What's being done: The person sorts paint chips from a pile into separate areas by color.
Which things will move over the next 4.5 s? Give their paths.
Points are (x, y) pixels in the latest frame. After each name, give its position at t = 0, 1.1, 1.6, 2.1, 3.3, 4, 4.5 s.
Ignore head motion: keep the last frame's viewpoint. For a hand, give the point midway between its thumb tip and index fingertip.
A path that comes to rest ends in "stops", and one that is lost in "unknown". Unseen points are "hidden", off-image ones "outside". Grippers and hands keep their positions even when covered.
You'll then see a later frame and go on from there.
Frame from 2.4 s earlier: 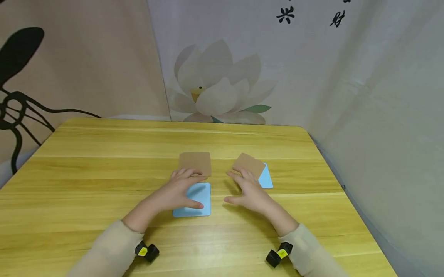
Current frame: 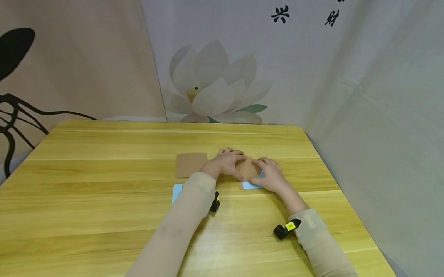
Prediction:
brown square paint chip: (248, 168) (248, 170) (246, 166) (226, 164) (195, 165) stops
left hand: (242, 168) (242, 169) (239, 165) (221, 164) (190, 164) (189, 165) (194, 162)
right hand: (245, 169) (247, 171) (244, 167) (225, 165) (195, 164) (194, 166) (200, 167)

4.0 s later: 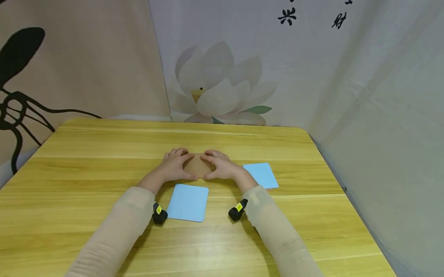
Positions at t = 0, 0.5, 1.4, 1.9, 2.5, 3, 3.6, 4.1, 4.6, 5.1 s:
light blue square paint chip: (261, 176) (261, 176) (261, 176) (260, 176) (261, 176) (261, 177) (259, 173) (242, 172) (220, 182) (202, 193)
left hand: (193, 166) (198, 163) (232, 173) (248, 174) (250, 177) (250, 178) (247, 175) (229, 175) (207, 184) (190, 195)
right hand: (198, 166) (203, 168) (243, 173) (260, 174) (261, 175) (261, 176) (259, 174) (242, 174) (222, 184) (204, 195)

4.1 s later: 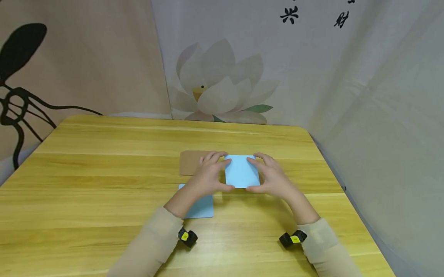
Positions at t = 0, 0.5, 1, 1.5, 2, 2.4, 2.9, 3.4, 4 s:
light blue square paint chip: (242, 171) (220, 180) (202, 191) (196, 198) stops
left hand: (229, 173) (207, 182) (190, 193) (184, 200) (184, 202) (192, 197) (223, 190) (246, 183) (249, 178)
right hand: (243, 173) (222, 182) (204, 193) (198, 200) (198, 202) (203, 198) (233, 185) (252, 179) (257, 177)

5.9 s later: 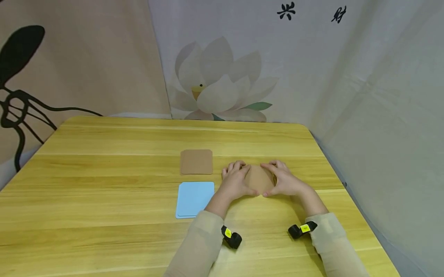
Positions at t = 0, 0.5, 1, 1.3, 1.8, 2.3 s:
brown square paint chip: (259, 179) (261, 179) (248, 173) (231, 169) (206, 161) (197, 160)
left hand: (251, 178) (252, 178) (239, 173) (222, 169) (198, 161) (189, 161)
right hand: (257, 179) (259, 177) (247, 172) (230, 168) (207, 161) (198, 159)

